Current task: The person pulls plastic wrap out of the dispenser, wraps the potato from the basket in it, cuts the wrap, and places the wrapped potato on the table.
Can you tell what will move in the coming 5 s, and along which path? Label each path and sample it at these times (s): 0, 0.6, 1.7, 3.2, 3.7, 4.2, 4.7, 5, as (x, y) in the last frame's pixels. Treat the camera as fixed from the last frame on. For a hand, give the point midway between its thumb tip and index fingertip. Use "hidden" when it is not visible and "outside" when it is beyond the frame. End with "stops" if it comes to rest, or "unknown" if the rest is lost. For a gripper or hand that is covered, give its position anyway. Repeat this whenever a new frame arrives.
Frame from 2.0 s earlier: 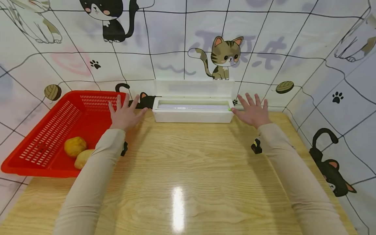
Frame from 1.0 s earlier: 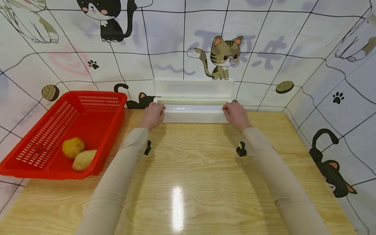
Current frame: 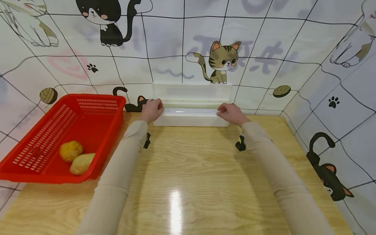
clear plastic wrap: (191, 111) (190, 110) (191, 105) (190, 99) (189, 95) (190, 89) (190, 84) (191, 81)
left hand: (164, 109) (162, 106) (160, 95) (153, 81) (151, 71) (150, 58) (147, 46) (147, 38)
right hand: (220, 112) (224, 109) (225, 98) (229, 82) (231, 73) (236, 61) (241, 46) (245, 40)

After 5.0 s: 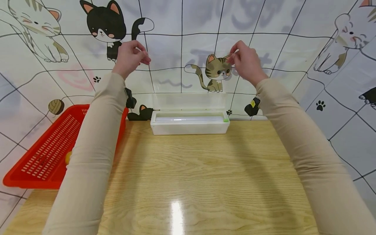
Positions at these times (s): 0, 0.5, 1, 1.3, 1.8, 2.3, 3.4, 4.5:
clear plastic wrap: (189, 89) (189, 87) (190, 89) (190, 96) (191, 117) (191, 141) (189, 154) (189, 154)
left hand: (149, 52) (145, 46) (145, 53) (145, 68) (139, 114) (145, 162) (153, 188) (151, 182)
right hand: (236, 53) (236, 46) (240, 57) (243, 73) (248, 113) (243, 152) (229, 190) (230, 185)

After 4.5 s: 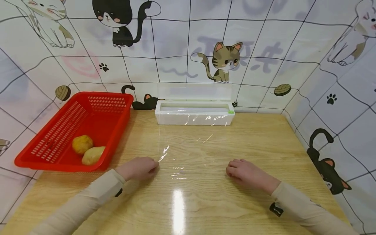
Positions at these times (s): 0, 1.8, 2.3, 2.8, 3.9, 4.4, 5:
pale yellow potato: (94, 155) (91, 156) (94, 150) (96, 130) (188, 140) (196, 146) (196, 145)
left hand: (154, 171) (103, 157) (107, 149) (111, 130) (197, 140) (206, 144) (202, 145)

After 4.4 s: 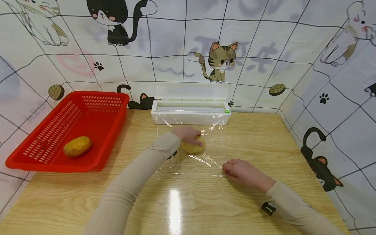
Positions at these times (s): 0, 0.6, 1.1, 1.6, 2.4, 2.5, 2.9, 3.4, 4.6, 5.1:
clear plastic wrap: (192, 149) (191, 149) (191, 147) (191, 147) (191, 146) (191, 146) (191, 144) (191, 141) (190, 141) (189, 139)
left hand: (203, 143) (199, 144) (199, 151) (199, 149) (196, 146) (192, 145) (174, 160) (165, 169) (153, 163) (156, 152)
right hand: (229, 175) (228, 175) (227, 174) (227, 174) (227, 174) (227, 173) (227, 169) (228, 155) (227, 153) (226, 146)

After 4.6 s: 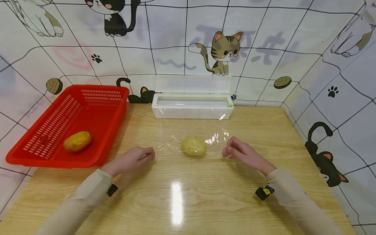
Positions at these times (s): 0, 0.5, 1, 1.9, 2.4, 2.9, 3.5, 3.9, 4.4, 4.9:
clear plastic wrap: (192, 136) (191, 135) (191, 133) (191, 132) (192, 132) (192, 132) (192, 131) stops
left hand: (155, 159) (157, 148) (159, 143) (161, 140) (168, 143) (164, 145) (182, 147) (189, 142) (191, 146) (194, 146)
right hand: (230, 149) (229, 142) (226, 141) (224, 144) (224, 146) (226, 148) (198, 138) (196, 138) (197, 137) (199, 134)

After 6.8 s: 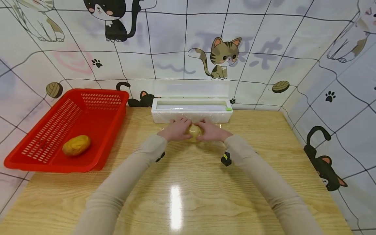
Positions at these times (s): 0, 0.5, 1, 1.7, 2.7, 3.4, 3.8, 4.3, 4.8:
clear plastic wrap: (193, 126) (193, 126) (194, 126) (202, 129) stops
left hand: (194, 132) (194, 129) (195, 125) (195, 125) (194, 125) (195, 121) (205, 115) (226, 110) (231, 110)
right hand: (197, 132) (198, 130) (201, 128) (222, 131) (228, 129) (229, 111) stops

